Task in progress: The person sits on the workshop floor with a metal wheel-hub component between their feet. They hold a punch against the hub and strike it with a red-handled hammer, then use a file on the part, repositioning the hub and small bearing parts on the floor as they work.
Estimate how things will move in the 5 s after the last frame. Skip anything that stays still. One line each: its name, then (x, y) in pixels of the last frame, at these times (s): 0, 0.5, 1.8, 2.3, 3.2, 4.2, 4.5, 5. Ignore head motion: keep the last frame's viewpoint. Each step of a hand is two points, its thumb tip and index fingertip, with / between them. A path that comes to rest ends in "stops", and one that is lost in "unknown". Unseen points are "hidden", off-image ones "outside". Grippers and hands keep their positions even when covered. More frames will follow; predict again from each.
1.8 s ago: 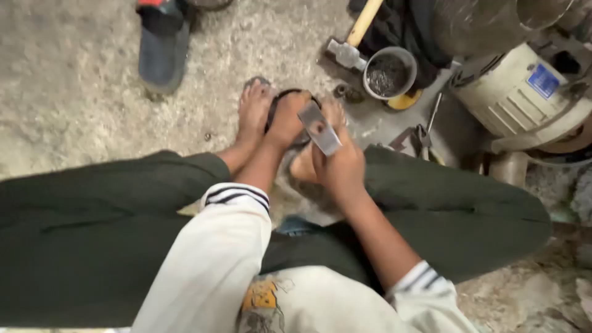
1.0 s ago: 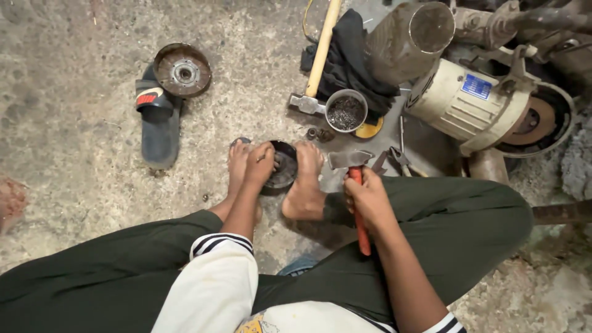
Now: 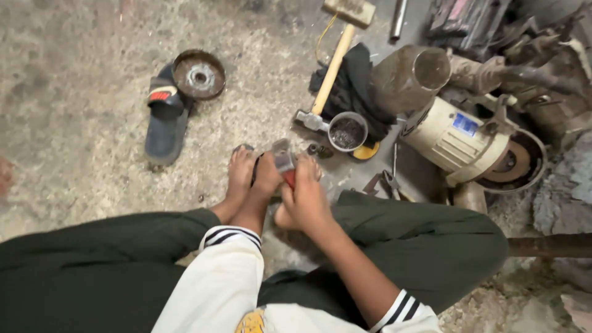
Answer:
red-handled hammer: (289, 172) (266, 192) (254, 209) (312, 190) (326, 210) (330, 237) stops
dark round metal hub: (260, 170) (260, 170) (260, 170) (260, 170) (266, 209) (261, 200) stops
thin metal punch: hidden hidden hidden (266, 173) (275, 184) (243, 158) (268, 167) (263, 167)
left hand: (275, 180)/(274, 179) (282, 180)/(281, 177) (285, 183)/(278, 177) (267, 168)/(268, 167) (273, 184)/(275, 180) (250, 155)/(245, 156) (270, 184)/(267, 171) (262, 177)/(262, 167)
right hand: (284, 186)/(297, 157) (274, 202)/(285, 171) (283, 200)/(288, 173) (322, 189)/(329, 192) (316, 201)/(326, 195) (282, 184)/(285, 177) stops

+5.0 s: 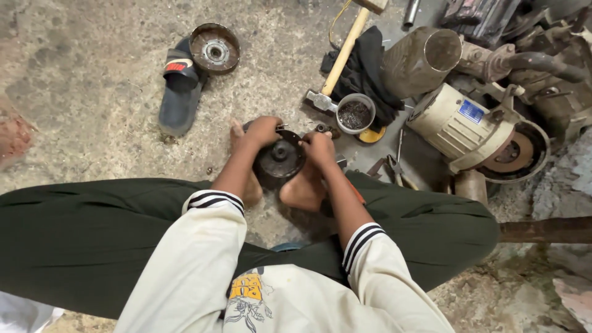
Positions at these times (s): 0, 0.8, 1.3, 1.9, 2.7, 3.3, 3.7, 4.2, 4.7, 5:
red-handled hammer: (351, 185) (351, 185) (341, 164) (332, 144) (338, 150) (341, 153) (346, 152) stops
thin metal punch: (281, 127) (280, 124) (285, 127) (289, 131) (283, 114) (264, 137) (261, 140) (269, 147) stops
left hand: (278, 137)/(280, 128) (286, 132)/(281, 123) (285, 149)/(288, 140) (283, 133)/(287, 130) (292, 120)/(283, 118) (275, 131)/(271, 135) (272, 130)/(281, 144) (280, 142)/(279, 140) (279, 140)/(278, 137) (279, 135)/(273, 124)
right hand: (299, 143)/(303, 141) (300, 139)/(307, 126) (316, 150)/(319, 140) (322, 163)/(333, 153) (331, 176)/(343, 159) (334, 169)/(339, 162) (322, 171)/(340, 163) stops

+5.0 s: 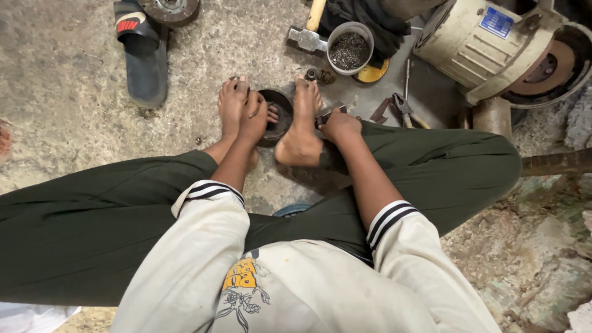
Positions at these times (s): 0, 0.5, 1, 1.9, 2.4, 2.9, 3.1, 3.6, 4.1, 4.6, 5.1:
red-handled hammer: (330, 115) (290, 115) (280, 119) (271, 136) (332, 103) (329, 108) stops
thin metal punch: (254, 112) hidden hidden hidden (243, 94) (259, 114) (266, 104) (282, 81) (280, 90) (286, 93) (264, 81)
left hand: (259, 96)/(250, 84) (267, 99)/(255, 88) (260, 100)/(257, 94) (238, 93)/(237, 75) (244, 77)/(244, 70) (259, 101)/(256, 90) (257, 108)/(261, 97) (271, 97)/(273, 85) (272, 104)/(276, 88) (273, 110)/(278, 96) (268, 73)/(264, 84)
right hand: (319, 127)/(339, 112) (285, 127)/(295, 107) (279, 127)/(291, 110) (270, 146)/(278, 130) (329, 105)/(340, 109) (324, 110)/(335, 109) (323, 109)/(334, 110) (325, 110)/(334, 111) (324, 110)/(334, 112) (323, 112)/(334, 113) (319, 113)/(332, 112)

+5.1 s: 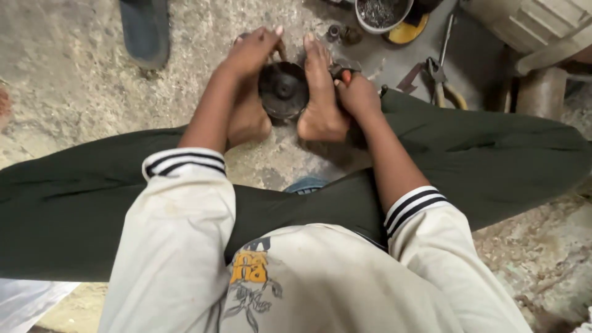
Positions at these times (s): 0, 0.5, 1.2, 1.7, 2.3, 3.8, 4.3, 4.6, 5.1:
red-handled hammer: (346, 77) (346, 74) (347, 74) (346, 75) (336, 73) (295, 117) (313, 101) (304, 97) (302, 121)
thin metal punch: (276, 42) (270, 68) (264, 66) (265, 69) (279, 71) hidden hidden hidden hidden
left hand: (280, 32)/(275, 45) (281, 65)/(273, 60) (275, 64)/(275, 62) (276, 64)/(276, 64) (286, 67)/(290, 60) (300, 95)/(296, 88) (298, 90)/(299, 86) (294, 61)/(294, 61) (296, 81)/(295, 80)
right hand: (336, 81)/(350, 80) (337, 79)/(351, 78) (336, 80)/(351, 78) (336, 81)/(351, 78) (327, 80)/(342, 78) (299, 131)/(302, 94) (311, 111)/(319, 93) (304, 108)/(312, 89) (301, 121)/(303, 73)

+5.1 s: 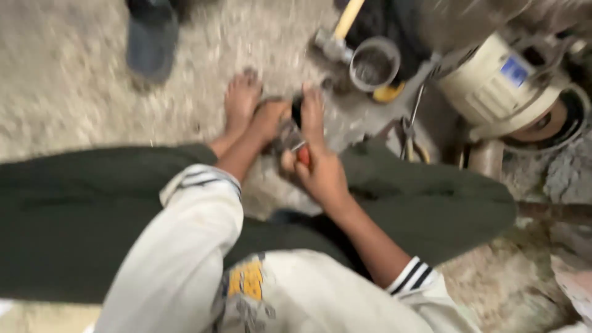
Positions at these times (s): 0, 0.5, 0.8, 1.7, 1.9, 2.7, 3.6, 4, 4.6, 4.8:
red-handled hammer: (302, 153) (351, 129) (363, 132) (339, 130) (337, 129) (308, 137) (354, 123) (359, 133) stops
dark round metal hub: (279, 120) (279, 120) (279, 120) (279, 120) (279, 120) (279, 120) (279, 120) (290, 144) (277, 124) (275, 117)
thin metal punch: hidden (271, 106) (269, 107) (267, 109) (266, 109) hidden (274, 111) (282, 107) (293, 102) (289, 92)
left hand: (287, 116)/(286, 114) (280, 103)/(280, 103) (280, 99)/(281, 102) (277, 106)/(280, 105) (276, 105)/(279, 107) (286, 114)/(290, 107) (271, 97)/(273, 90) (281, 126)/(284, 120) (278, 110)/(293, 103) (276, 104)/(287, 91)
right hand: (300, 153)/(309, 112) (337, 131)/(342, 130) (352, 129)/(355, 130) (330, 132)/(333, 128) (327, 131)/(329, 128) (303, 138)/(312, 129) (353, 123)/(357, 122) (351, 129)/(354, 130) stops

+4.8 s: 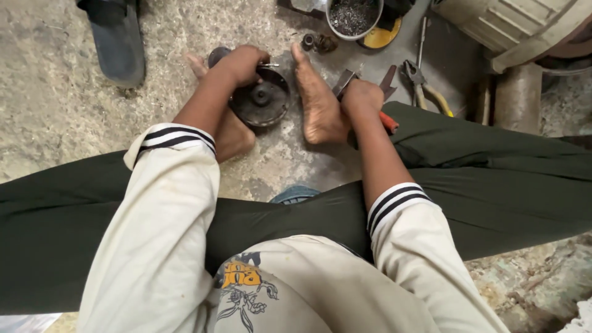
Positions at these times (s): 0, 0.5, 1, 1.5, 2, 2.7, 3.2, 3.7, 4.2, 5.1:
red-handled hammer: (355, 93) (353, 94) (352, 94) (349, 96) (351, 95) (351, 94) (335, 85) (271, 114) (275, 96) (266, 123)
thin metal punch: (268, 65) (264, 66) (265, 66) (226, 63) (235, 83) (241, 87) (252, 94) hidden hidden hidden
left hand: (257, 83)/(266, 65) (261, 84)/(263, 66) (259, 80)/(263, 64) (231, 48)/(231, 53) (248, 72)/(245, 72) (253, 79)/(247, 79) (259, 84)/(259, 81) (227, 63)/(223, 53) (229, 53)/(224, 46) (258, 87)/(250, 77)
right hand: (349, 93)/(353, 93) (350, 90)/(353, 90) (347, 92)/(353, 92) (346, 92)/(349, 92) (346, 92)/(351, 91) (346, 92)/(350, 91) (330, 91)/(340, 87) (262, 120)/(265, 112) (280, 133)/(278, 129) (267, 138)/(265, 114)

